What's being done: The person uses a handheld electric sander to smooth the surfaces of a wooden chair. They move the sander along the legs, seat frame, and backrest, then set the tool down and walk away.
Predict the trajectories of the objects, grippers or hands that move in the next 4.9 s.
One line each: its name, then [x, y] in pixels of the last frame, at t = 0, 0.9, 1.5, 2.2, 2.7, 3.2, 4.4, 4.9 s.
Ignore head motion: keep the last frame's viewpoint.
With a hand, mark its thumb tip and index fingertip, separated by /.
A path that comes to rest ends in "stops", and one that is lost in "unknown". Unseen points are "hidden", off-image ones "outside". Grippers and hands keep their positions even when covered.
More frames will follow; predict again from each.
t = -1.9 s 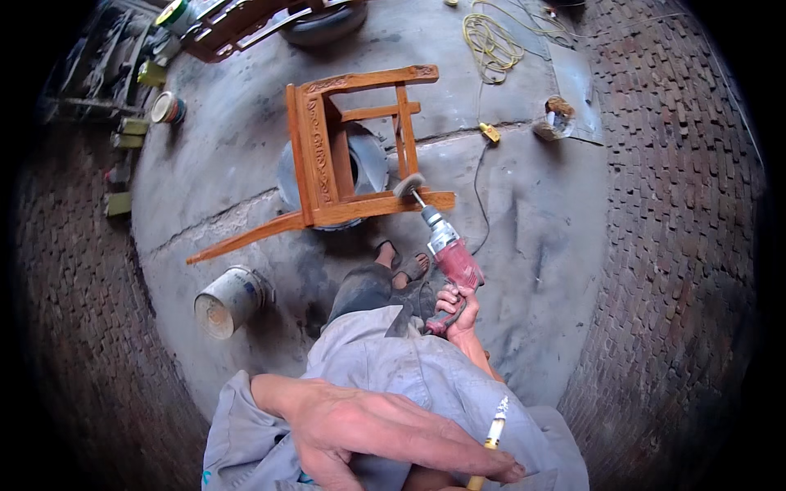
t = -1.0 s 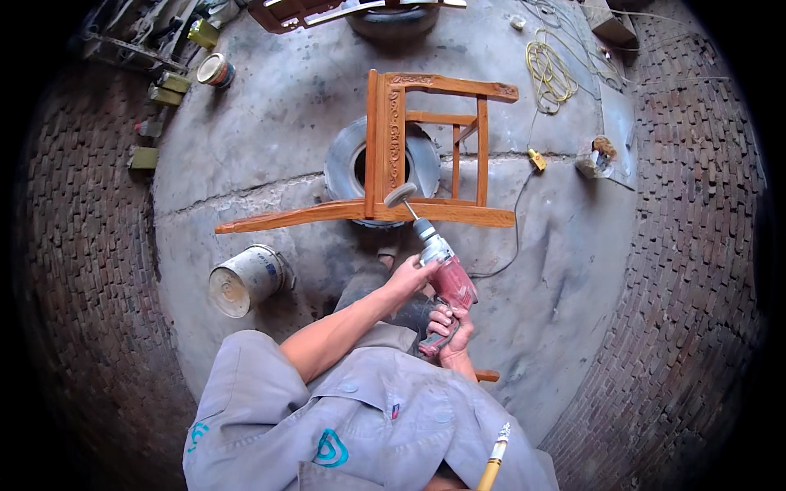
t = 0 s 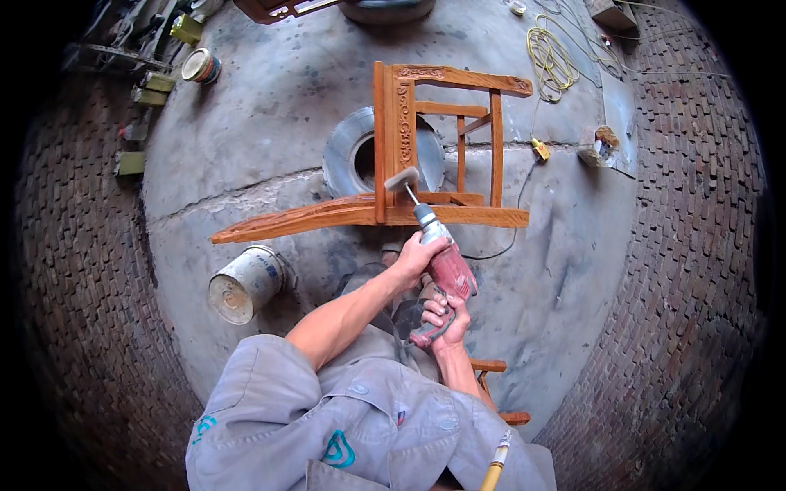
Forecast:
red electric drill with sanding wheel: [448, 266] [451, 207] [451, 182] [466, 149] [454, 148] [438, 154] [465, 218] [464, 237]
left hand: [447, 240]/[444, 236] [449, 180]/[445, 181] [449, 151]/[445, 154] [475, 125]/[464, 126] [460, 118]/[449, 120] [440, 126]/[432, 128] [441, 202]/[440, 201] [433, 228]/[441, 222]
right hand: [453, 298]/[447, 302] [459, 237]/[454, 246] [462, 209]/[455, 214] [471, 175]/[464, 181] [458, 171]/[450, 175] [442, 177]/[435, 184] [495, 241]/[490, 249] [493, 257]/[489, 261]

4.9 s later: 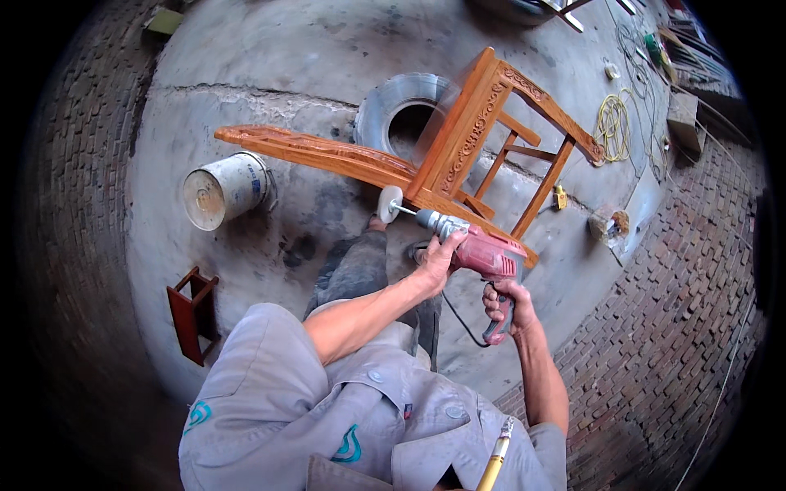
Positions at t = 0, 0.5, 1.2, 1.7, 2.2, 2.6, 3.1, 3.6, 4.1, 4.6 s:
red electric drill with sanding wheel: [484, 253] [517, 258] [529, 307] [506, 316] [564, 305] [623, 249] [649, 182] [636, 120] [628, 97] [632, 105]
left hand: [461, 231]/[467, 226] [499, 242]/[502, 232] [540, 289]/[527, 283] [521, 299]/[508, 293] [566, 283]/[558, 274] [616, 235]/[609, 224] [634, 176]/[633, 169] [616, 121]/[615, 115] [610, 100]/[607, 93] [620, 108]/[615, 102]
right hand: [502, 285]/[495, 286] [534, 283]/[529, 286] [530, 332]/[524, 336] [504, 343]/[497, 347] [563, 334]/[557, 333] [634, 273]/[629, 274] [667, 192]/[661, 197] [656, 124]/[650, 130] [649, 96]/[644, 104] [649, 98]/[644, 106]

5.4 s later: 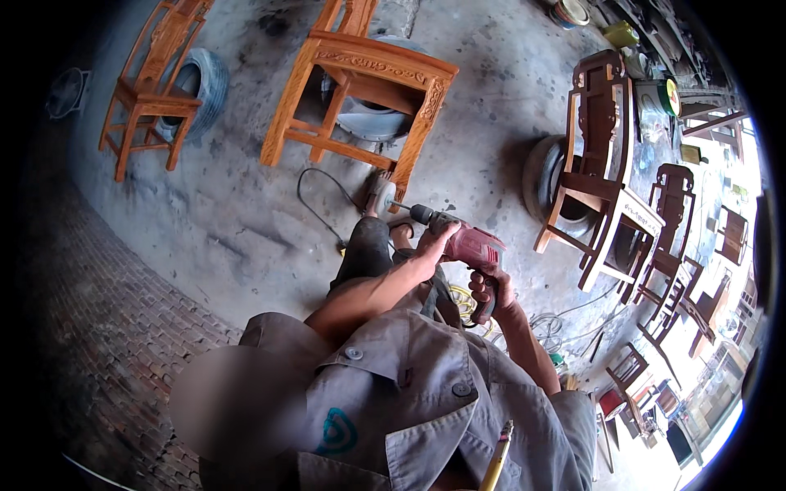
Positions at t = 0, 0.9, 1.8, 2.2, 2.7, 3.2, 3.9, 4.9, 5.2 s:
red electric drill with sanding wheel: [469, 245] [507, 152] [511, 139] [499, 123] [473, 112] [434, 93] [406, 82] [377, 108] [433, 136]
left hand: [458, 224]/[461, 229] [496, 126]/[498, 136] [497, 113]/[497, 125] [485, 96]/[484, 109] [460, 88]/[462, 98] [417, 69]/[422, 79] [387, 57]/[395, 73] [381, 85]/[377, 100] [442, 113]/[435, 125]

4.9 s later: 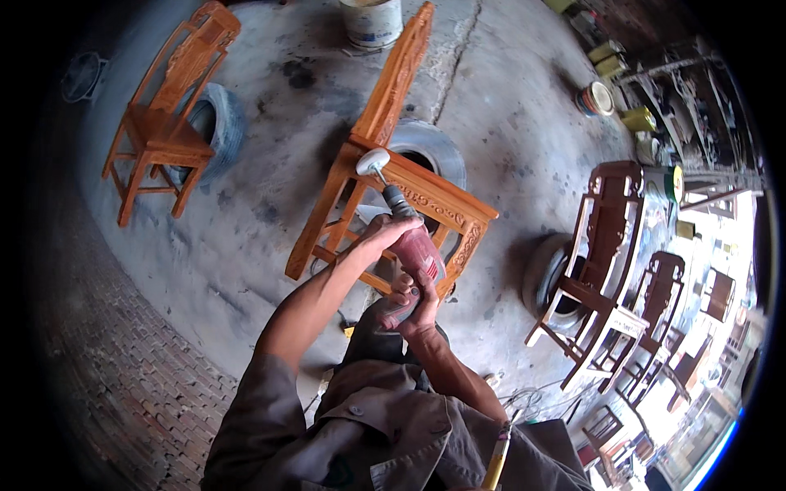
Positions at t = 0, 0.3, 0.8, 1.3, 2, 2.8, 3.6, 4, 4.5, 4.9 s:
red electric drill with sanding wheel: [415, 248] [465, 287] [498, 315] [493, 363] [563, 396] [603, 365] [605, 366] [627, 369] [618, 359] [618, 351]
cigarette in yellow holder: [499, 458] [499, 458] [499, 458] [499, 458] [499, 458] [499, 458] [530, 484] [540, 480] [544, 334] [376, 363]
left hand: [423, 223]/[413, 227] [478, 267]/[466, 268] [505, 292]/[500, 293] [498, 341]/[493, 341] [576, 384]/[563, 375] [614, 354]/[598, 347] [666, 471]/[658, 467] [668, 474]/[667, 467] [617, 404]/[617, 382] [449, 406]/[444, 409]
right hand: [425, 271]/[413, 275] [468, 316]/[456, 321] [498, 338]/[487, 332] [492, 385]/[486, 382] [558, 414]/[556, 409] [599, 381]/[596, 380] [598, 378]/[595, 380] [621, 378]/[619, 378] [613, 371]/[609, 374] [613, 360]/[611, 362]

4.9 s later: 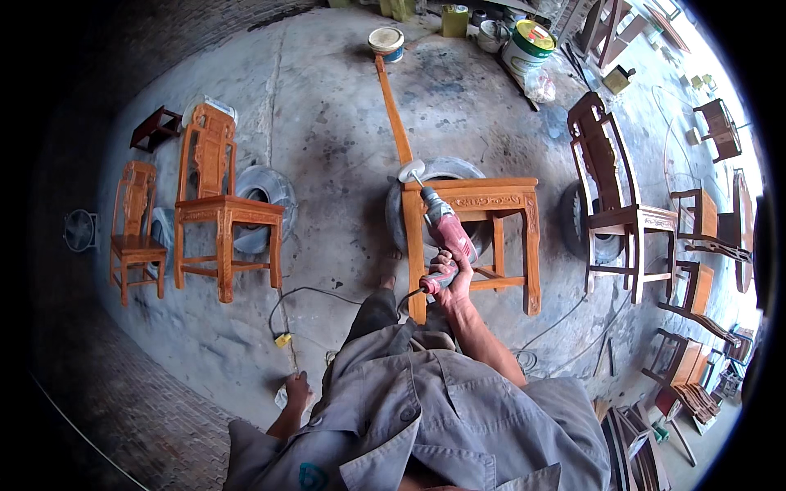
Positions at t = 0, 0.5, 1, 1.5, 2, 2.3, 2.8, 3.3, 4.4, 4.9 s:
red electric drill with sanding wheel: [451, 234] [450, 229] [462, 213] [484, 266] [504, 266] [520, 267] [510, 269] [478, 274] [447, 280] [466, 281]
left hand: [307, 371]/[306, 376] [325, 375]/[322, 373] [328, 364]/[324, 366] [318, 351]/[317, 350] [306, 339]/[308, 336] unknown
right hand: [453, 251]/[451, 256] [456, 248]/[452, 250] [473, 229]/[469, 229] [490, 289]/[485, 292] [504, 286]/[500, 289] [516, 285]/[512, 287] [506, 291]/[502, 293] [477, 297]/[472, 303] [444, 303]/[439, 303] [463, 304]/[457, 306]

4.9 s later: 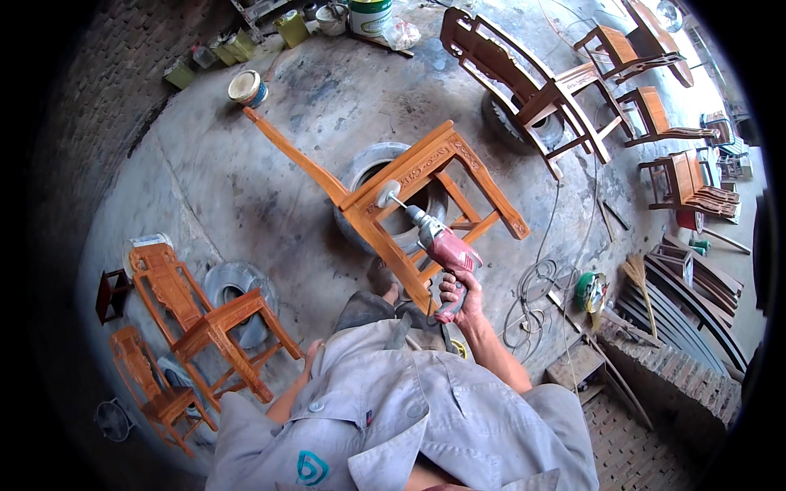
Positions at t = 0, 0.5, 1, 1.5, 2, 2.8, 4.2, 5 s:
red electric drill with sanding wheel: [450, 249] [501, 198] [513, 217] [514, 224] [504, 215] [546, 282] [553, 278] [454, 349]
cigarette in yellow holder: hidden hidden hidden hidden hidden hidden [550, 458] outside
right hand: [461, 270]/[457, 275] [506, 214]/[502, 218] [519, 237]/[514, 239] [519, 244]/[513, 246] [508, 234]/[503, 236] [548, 304]/[544, 306] [562, 300]/[557, 302] [439, 381]/[476, 356]

